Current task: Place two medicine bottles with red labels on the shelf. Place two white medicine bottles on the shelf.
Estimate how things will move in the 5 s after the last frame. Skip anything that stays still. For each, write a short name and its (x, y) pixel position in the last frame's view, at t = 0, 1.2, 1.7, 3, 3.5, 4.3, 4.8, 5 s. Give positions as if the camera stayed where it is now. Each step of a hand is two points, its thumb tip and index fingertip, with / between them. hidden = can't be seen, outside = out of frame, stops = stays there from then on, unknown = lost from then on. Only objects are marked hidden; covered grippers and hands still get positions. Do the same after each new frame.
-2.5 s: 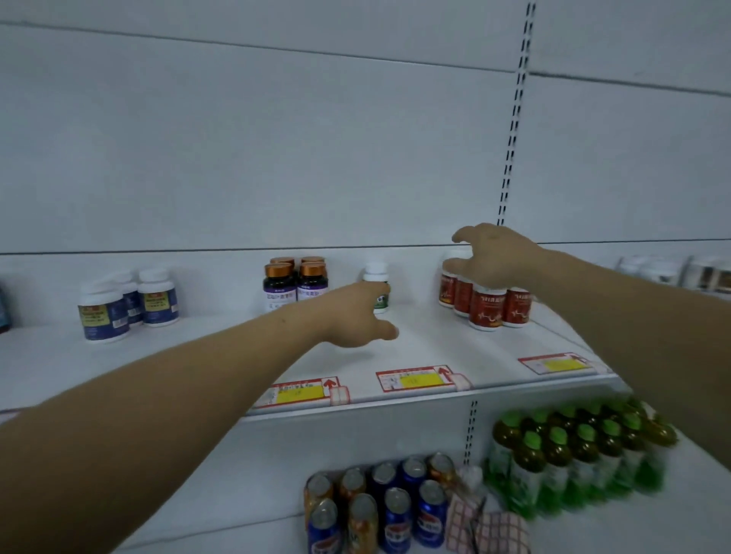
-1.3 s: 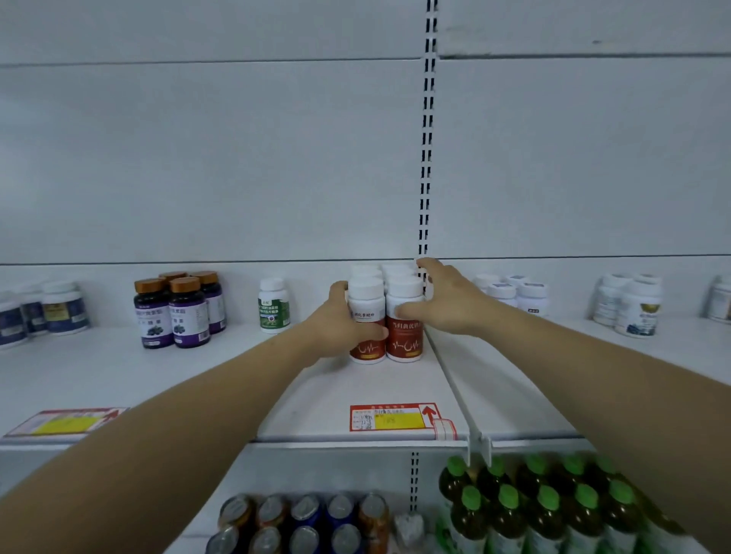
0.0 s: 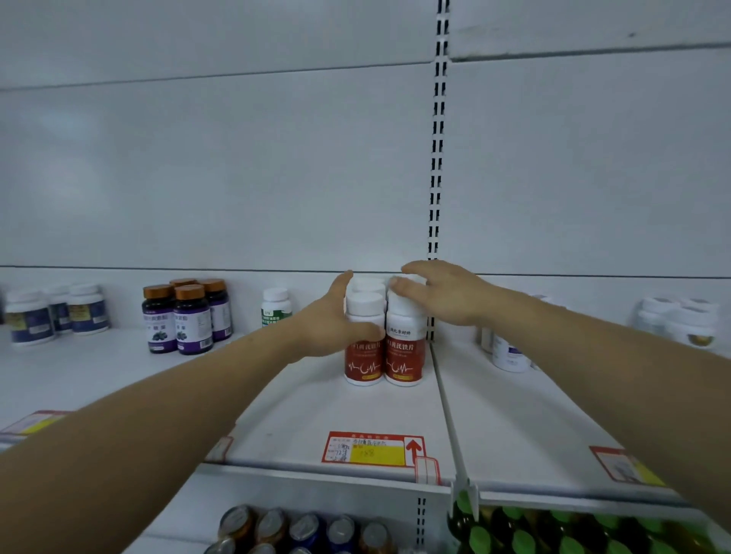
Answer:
white bottle with gold and blue label: (689, 345) (689, 345) (689, 345) (689, 345) (689, 345) (686, 341) outside outside
white bottle with gold and blue label: hidden hidden hidden (729, 340) (729, 340) (698, 330) stops
left hand: (380, 333)/(354, 270) (454, 323)/(433, 262) (542, 371)/(512, 315) (562, 335)/(531, 278) (688, 361)/(630, 309) (720, 361)/(692, 319) outside outside
right hand: (387, 276)/(393, 279) (461, 277)/(467, 260) (563, 326)/(565, 298) (602, 306)/(598, 261) (705, 336)/(697, 283) (698, 339)/(679, 300) outside outside

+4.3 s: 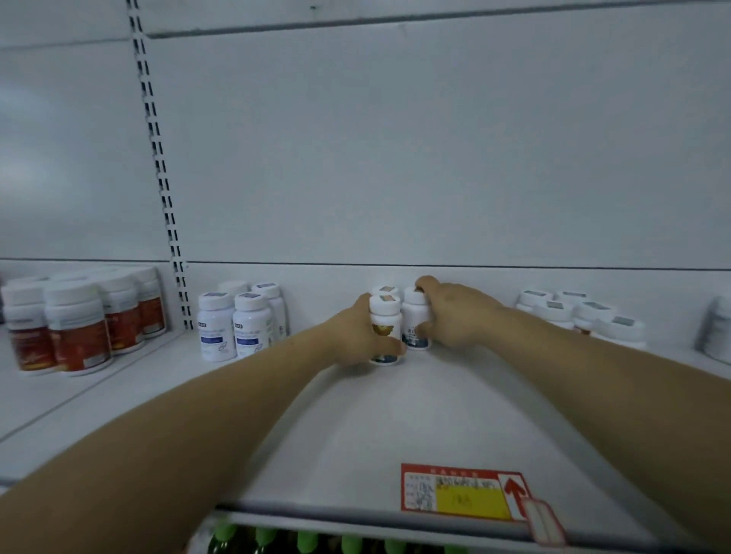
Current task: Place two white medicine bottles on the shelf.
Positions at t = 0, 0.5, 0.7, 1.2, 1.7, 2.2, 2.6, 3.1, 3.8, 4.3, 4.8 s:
white bottle with orange and green label: (612, 364) (612, 364) (612, 364) (612, 364) (612, 357) (577, 360) (567, 355) (592, 358) (586, 358) (571, 357) (561, 351)
left hand: (403, 349)/(398, 306) (425, 345)/(418, 294) (488, 375)/(467, 308) (561, 362)/(517, 306) (569, 355)/(534, 313) (559, 397)/(513, 329) (602, 380)/(553, 309) (609, 380)/(623, 334) (601, 380)/(612, 339) (595, 384)/(595, 320) (660, 356)/(602, 285)
right hand: (416, 326)/(418, 287) (469, 299)/(483, 252) (533, 315)/(551, 264) (619, 372)/(603, 284) (614, 374)/(593, 296) (573, 347)/(558, 306) (603, 350)/(586, 289) (588, 345)/(568, 297) (587, 344)/(570, 297) (587, 343)/(570, 296) (723, 315)/(715, 250)

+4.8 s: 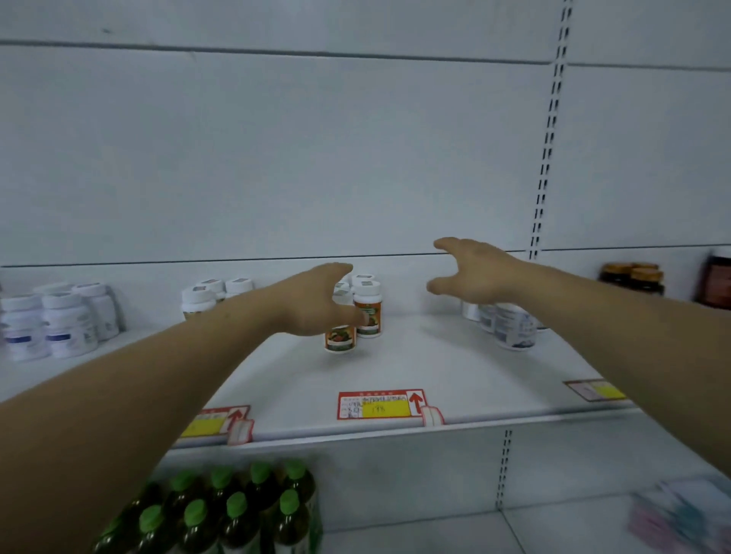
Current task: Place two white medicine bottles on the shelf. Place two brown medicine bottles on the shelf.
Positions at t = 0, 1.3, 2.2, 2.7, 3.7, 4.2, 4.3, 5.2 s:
wide white bottle with pale label: (516, 326) (533, 316) (521, 317) (531, 318) (525, 316) stops
left hand: (368, 312)/(354, 266) (529, 334)/(496, 285) (526, 333)/(492, 284) (537, 311)/(487, 272) (680, 317)/(613, 279) (664, 311)/(631, 285) (661, 311)/(628, 281) outside/(702, 245)
right hand: (423, 282)/(433, 237) (525, 302)/(512, 275) (527, 305)/(516, 273) (541, 297)/(533, 257) (690, 294)/(683, 260) (651, 288)/(641, 265) (651, 285)/(644, 266) outside

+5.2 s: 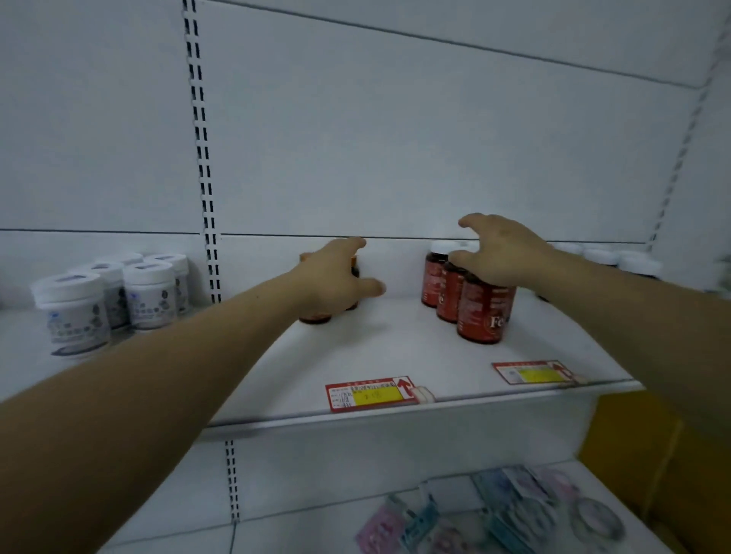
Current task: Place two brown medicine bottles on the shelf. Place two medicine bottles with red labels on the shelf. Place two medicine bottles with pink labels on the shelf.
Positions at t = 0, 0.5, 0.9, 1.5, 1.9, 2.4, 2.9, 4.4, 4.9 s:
dark bottle with pink label: (640, 268) (640, 268) (640, 268) (640, 268) (640, 268) (640, 268) (637, 297) (604, 298) (604, 299)
left hand: (384, 282)/(361, 235) (491, 302)/(479, 255) (502, 320)/(473, 264) (489, 318)/(467, 269) (505, 287)/(469, 241) (616, 287)/(579, 232) (672, 304)/(644, 262) (640, 270)/(584, 237) (589, 242)/(573, 257)
right hand: (448, 250)/(458, 216) (499, 243)/(494, 244) (491, 281)/(487, 246) (490, 282)/(489, 243) (509, 273)/(509, 226) (625, 256)/(632, 215) (648, 253)/(632, 233) (616, 279)/(594, 235) (616, 281)/(601, 260)

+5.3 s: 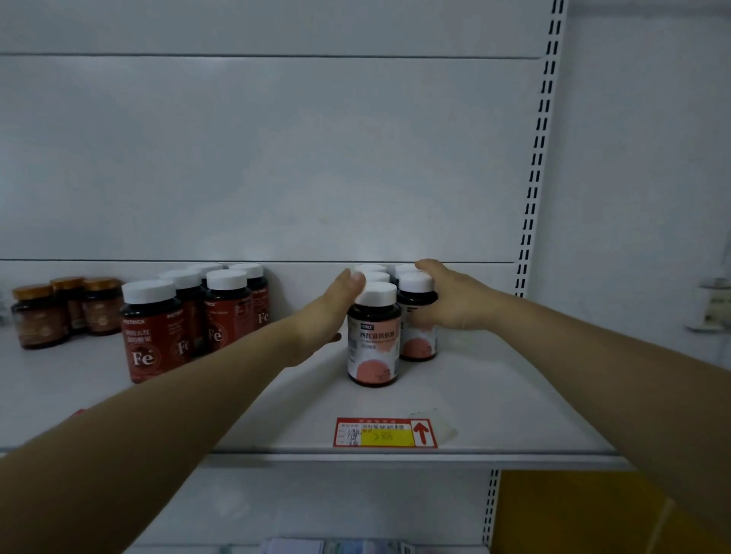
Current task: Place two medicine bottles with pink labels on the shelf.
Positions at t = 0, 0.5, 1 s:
left hand: (365, 272)/(362, 271) (384, 356)/(368, 296) (378, 350)/(366, 318)
right hand: (403, 317)/(412, 264) (412, 308)/(408, 258) (412, 304)/(406, 270)

